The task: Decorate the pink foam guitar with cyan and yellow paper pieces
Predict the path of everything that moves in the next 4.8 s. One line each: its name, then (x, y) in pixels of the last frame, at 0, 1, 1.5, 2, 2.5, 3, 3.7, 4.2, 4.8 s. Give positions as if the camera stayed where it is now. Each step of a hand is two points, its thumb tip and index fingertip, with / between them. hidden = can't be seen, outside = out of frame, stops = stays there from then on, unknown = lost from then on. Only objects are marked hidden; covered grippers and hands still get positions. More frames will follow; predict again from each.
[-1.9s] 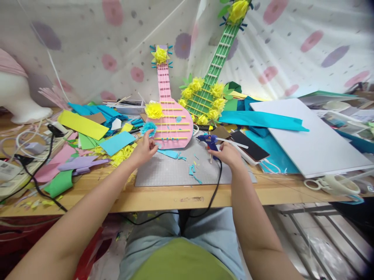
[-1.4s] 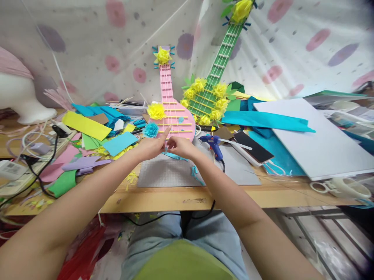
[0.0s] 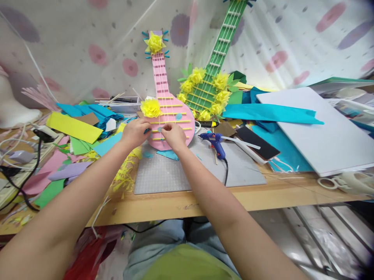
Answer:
small light blue paper piece: (160, 130) (154, 130) (153, 131) hidden hidden hidden hidden hidden hidden
left hand: (149, 130)/(151, 131) (149, 131)/(150, 133) (150, 130)/(150, 133) (149, 131)/(150, 133) (149, 131)/(150, 133) (148, 130)/(150, 133) (132, 130)/(138, 125) (146, 151)/(145, 148) (147, 153)/(145, 154)
right hand: (161, 129)/(162, 130) (155, 132)/(156, 133) (154, 132)/(155, 133) (153, 135)/(154, 132) (154, 135)/(154, 130) (154, 133)/(156, 127) (159, 131)/(160, 126) (185, 147)/(184, 148) (208, 159)/(214, 162)

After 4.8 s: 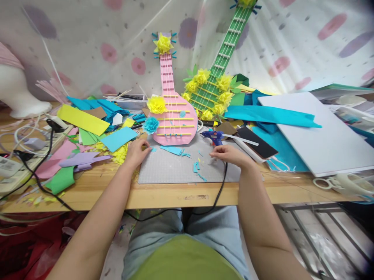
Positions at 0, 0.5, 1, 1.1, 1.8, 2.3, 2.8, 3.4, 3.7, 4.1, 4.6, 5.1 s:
blue hot glue gun: (215, 137) (215, 137) (194, 132) (185, 139) (183, 144) (182, 144) (181, 145) (213, 134) (181, 145) (181, 145) (182, 145) (184, 143)
small light blue paper piece: (153, 149) (156, 144) (161, 146) (161, 146) (161, 146) (161, 145) (160, 146) (159, 143) stops
left hand: (151, 148)/(149, 148) (156, 144)/(153, 144) (161, 146)/(159, 147) (160, 146)/(158, 147) (161, 146)/(158, 147) stops
right hand: (209, 155)/(214, 158) (208, 142)/(213, 144) (188, 138)/(191, 142) (179, 144)/(181, 144) (177, 149)/(177, 146) (176, 150)/(176, 147) (176, 152)/(176, 148) (204, 136)/(206, 142) (177, 151)/(180, 151) (177, 151)/(179, 150) (177, 150)/(179, 149) (179, 149)/(182, 148)

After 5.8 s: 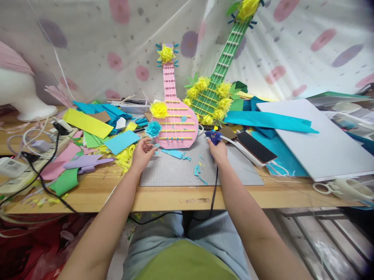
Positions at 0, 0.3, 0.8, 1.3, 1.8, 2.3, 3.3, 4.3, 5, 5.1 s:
small light blue paper piece: (157, 145) (156, 146) (166, 144) (165, 145) (162, 142) (161, 140) (162, 132) hidden hidden hidden
left hand: (158, 148)/(152, 141) (158, 151)/(154, 142) (163, 154)/(168, 139) (164, 148)/(160, 138) (160, 148)/(162, 137) (159, 145)/(164, 134) (155, 129)/(153, 117) (154, 130)/(153, 119) (158, 135)/(156, 120) (158, 135)/(156, 120)

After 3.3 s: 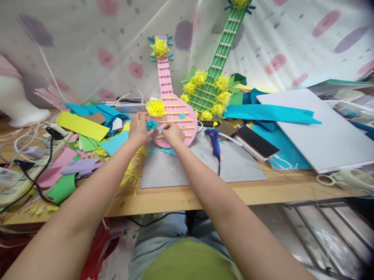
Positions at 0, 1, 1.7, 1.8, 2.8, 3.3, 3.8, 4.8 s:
left hand: (152, 129)/(150, 116) (152, 129)/(150, 118) (156, 134)/(153, 119) (155, 134)/(153, 119) (140, 130)/(139, 115) (133, 129)/(131, 117) (136, 129)/(137, 119) (149, 145)/(150, 137)
right hand: (164, 132)/(162, 131) (158, 131)/(159, 130) (161, 124)/(161, 126) (164, 123)/(162, 126) unknown

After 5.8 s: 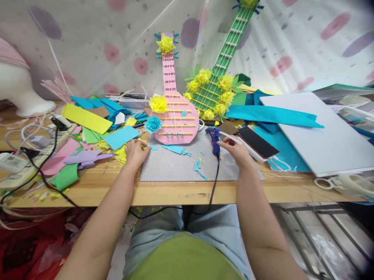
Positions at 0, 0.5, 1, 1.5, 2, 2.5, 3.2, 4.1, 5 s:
blue hot glue gun: (214, 138) (214, 134) (219, 128) (185, 145) (185, 146) (185, 145) (185, 146) (216, 132) (212, 135)
small light blue paper piece: (154, 148) (154, 148) (155, 140) (163, 144) (163, 145) (164, 145) (164, 145) (150, 139) (149, 138)
left hand: (150, 147)/(146, 147) (149, 146)/(147, 146) (155, 140)/(147, 139) (163, 144)/(153, 142) (164, 144)/(154, 141) (165, 145)/(155, 142) (164, 144)/(154, 141) (152, 139)/(144, 140) (151, 138)/(142, 140)
right hand: (217, 142)/(222, 143) (207, 136)/(209, 139) (209, 132)/(209, 133) (181, 151)/(183, 151) (181, 151)/(182, 150) (180, 150)/(182, 149) (180, 152)/(182, 151) (210, 133)/(214, 136) (209, 144)/(217, 149)

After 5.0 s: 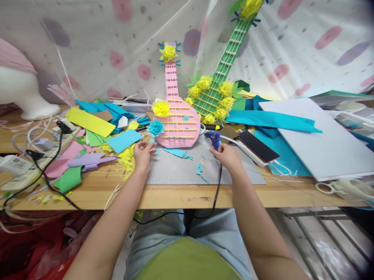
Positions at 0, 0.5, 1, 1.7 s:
small light blue paper piece: (152, 141) (155, 138) (157, 136) (163, 136)
left hand: (154, 141)/(145, 143) (157, 138)/(152, 142) (159, 135)/(154, 138) (163, 138)/(154, 139)
right hand: (210, 148)/(219, 153) (157, 140)/(159, 141) (157, 136)/(158, 136) (163, 138)/(165, 137)

